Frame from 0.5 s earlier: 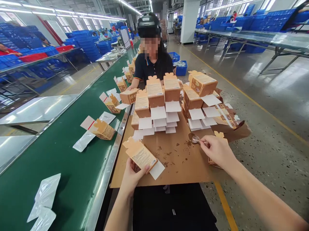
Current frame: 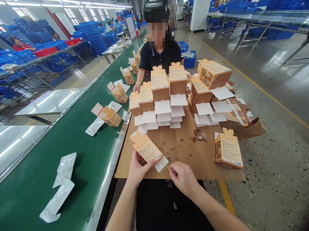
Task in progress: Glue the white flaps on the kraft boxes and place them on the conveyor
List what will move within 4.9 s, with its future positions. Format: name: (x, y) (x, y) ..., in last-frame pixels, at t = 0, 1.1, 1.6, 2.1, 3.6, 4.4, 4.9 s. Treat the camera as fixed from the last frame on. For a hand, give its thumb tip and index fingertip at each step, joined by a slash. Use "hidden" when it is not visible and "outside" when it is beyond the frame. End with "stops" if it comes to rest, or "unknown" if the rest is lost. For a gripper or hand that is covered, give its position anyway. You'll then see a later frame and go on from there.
cotton swab: (168, 167) (180, 173) (197, 165) (211, 151) (183, 165) (184, 168) (191, 167)
kraft box with white flaps: (147, 149) (92, 148) (118, 89) stops
kraft box with white flaps: (135, 103) (135, 103) (135, 103) hidden (153, 157) (94, 149) (92, 134)
left hand: (155, 158)/(144, 150) (111, 149)/(94, 149) (124, 117)/(122, 117) unknown
right hand: (170, 167)/(172, 176) (183, 174)/(185, 183) (203, 169)/(203, 176) (215, 155)/(214, 162) (186, 167)/(186, 176) (188, 171)/(190, 180) unknown

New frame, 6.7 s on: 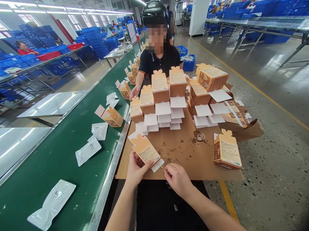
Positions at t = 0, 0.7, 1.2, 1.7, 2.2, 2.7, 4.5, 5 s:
cotton swab: (163, 168) (181, 177) (187, 171) (200, 166) (203, 137) (185, 156) (181, 169) (196, 168)
kraft box with white flaps: (146, 150) (139, 154) (98, 144) (127, 87) stops
kraft box with white flaps: (136, 109) (136, 109) (136, 109) (136, 108) (132, 149) (148, 149) (100, 141) (119, 107)
left hand: (152, 160)/(141, 153) (144, 161)/(129, 157) (110, 151)/(86, 155) (137, 108)/(136, 112) (133, 157)/(131, 148) (151, 156)/(145, 152) (116, 145)/(98, 144) (117, 124)/(112, 123)
right hand: (164, 167)/(165, 177) (186, 179)/(187, 190) (193, 174)/(194, 184) (209, 172)/(206, 179) (204, 138)/(205, 143) (189, 157)/(187, 163) (185, 172)/(186, 180) (201, 172)/(202, 179)

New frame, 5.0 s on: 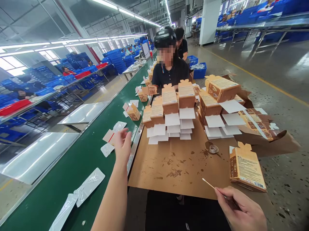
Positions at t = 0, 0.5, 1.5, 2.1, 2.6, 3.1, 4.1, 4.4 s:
cotton swab: (209, 184) (219, 155) (174, 181) (192, 188) (199, 186) (210, 185) (215, 148) (204, 162)
kraft box with white flaps: (148, 116) (138, 133) (159, 160) (167, 168) (110, 161) (135, 109) stops
kraft box with white flaps: hidden hidden (148, 119) (148, 119) (148, 119) (148, 119) (152, 158) (156, 158)
left hand: (131, 132)/(126, 131) (139, 141)/(139, 138) (165, 171)/(154, 160) (169, 177)/(157, 170) (127, 161)/(108, 165) (123, 153)/(112, 152) (158, 166)/(155, 160) (161, 167)/(156, 160)
right hand: (215, 190)/(216, 199) (226, 159)/(226, 167) (179, 181)/(178, 191) (197, 188)/(198, 202) (204, 190)/(205, 199) (216, 190)/(217, 197) (219, 149)/(220, 156) (207, 165)/(204, 172)

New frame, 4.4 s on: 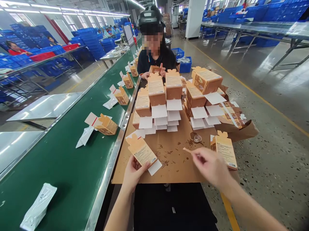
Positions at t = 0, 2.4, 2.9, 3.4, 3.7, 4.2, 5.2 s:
cotton swab: (189, 151) (205, 151) (198, 137) (163, 168) (169, 164) (178, 167) hidden
kraft box with white flaps: (142, 151) (123, 87) stops
kraft box with white flaps: hidden (115, 120) (137, 156) (143, 151) (146, 153) (155, 159) (116, 107)
left hand: (149, 160)/(143, 154) (121, 127)/(122, 127) (144, 159)/(139, 152) (153, 157)/(145, 151) (155, 161)/(143, 152) (153, 165)/(143, 157) (108, 147)/(83, 149)
right hand: (191, 154)/(189, 160) (212, 155)/(210, 161) (200, 138)/(203, 143) (167, 168)/(166, 176) (174, 165)/(173, 174) (184, 169)/(183, 179) unknown

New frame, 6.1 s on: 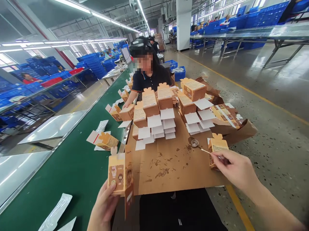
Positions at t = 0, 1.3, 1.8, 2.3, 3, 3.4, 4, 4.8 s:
cotton swab: (207, 151) (171, 172) (181, 182) (184, 180) (193, 172) (196, 169) (198, 143) (162, 180)
kraft box with white flaps: (119, 175) (146, 162) (153, 164) (115, 167) (114, 113) stops
kraft box with white flaps: hidden (133, 124) (133, 124) (133, 124) (133, 124) (132, 137) (130, 165) (141, 160)
left hand: (115, 180)/(116, 169) (156, 170)/(143, 167) (159, 172)/(144, 171) (133, 169)/(114, 172) (108, 168)/(83, 172) unknown
right hand: (212, 154)/(213, 161) (175, 173)/(175, 183) (187, 182)/(188, 194) (189, 182)/(190, 191) (197, 176)/(198, 181) (202, 174)/(201, 178) (202, 144)/(204, 150) (163, 178)/(164, 189)

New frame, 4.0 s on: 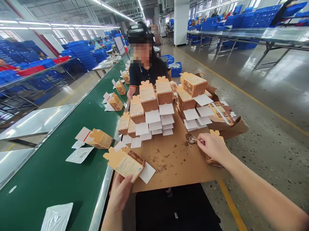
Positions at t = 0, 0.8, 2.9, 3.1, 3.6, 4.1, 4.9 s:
cotton swab: (195, 139) (159, 176) (194, 161) (201, 147) (194, 138) (163, 175) (178, 173)
kraft box with white flaps: (127, 163) (138, 158) (79, 144) stops
kraft box with white flaps: (124, 123) (124, 123) hidden (112, 128) (141, 159) (144, 158) (142, 165)
left hand: (130, 172)/(128, 164) (145, 167)/(137, 161) unknown
right hand: (199, 141)/(201, 147) (160, 174)/(161, 185) (200, 164)/(199, 169) (205, 150)/(205, 156) (196, 138)/(198, 143) (165, 173)/(165, 182) (183, 174)/(183, 185)

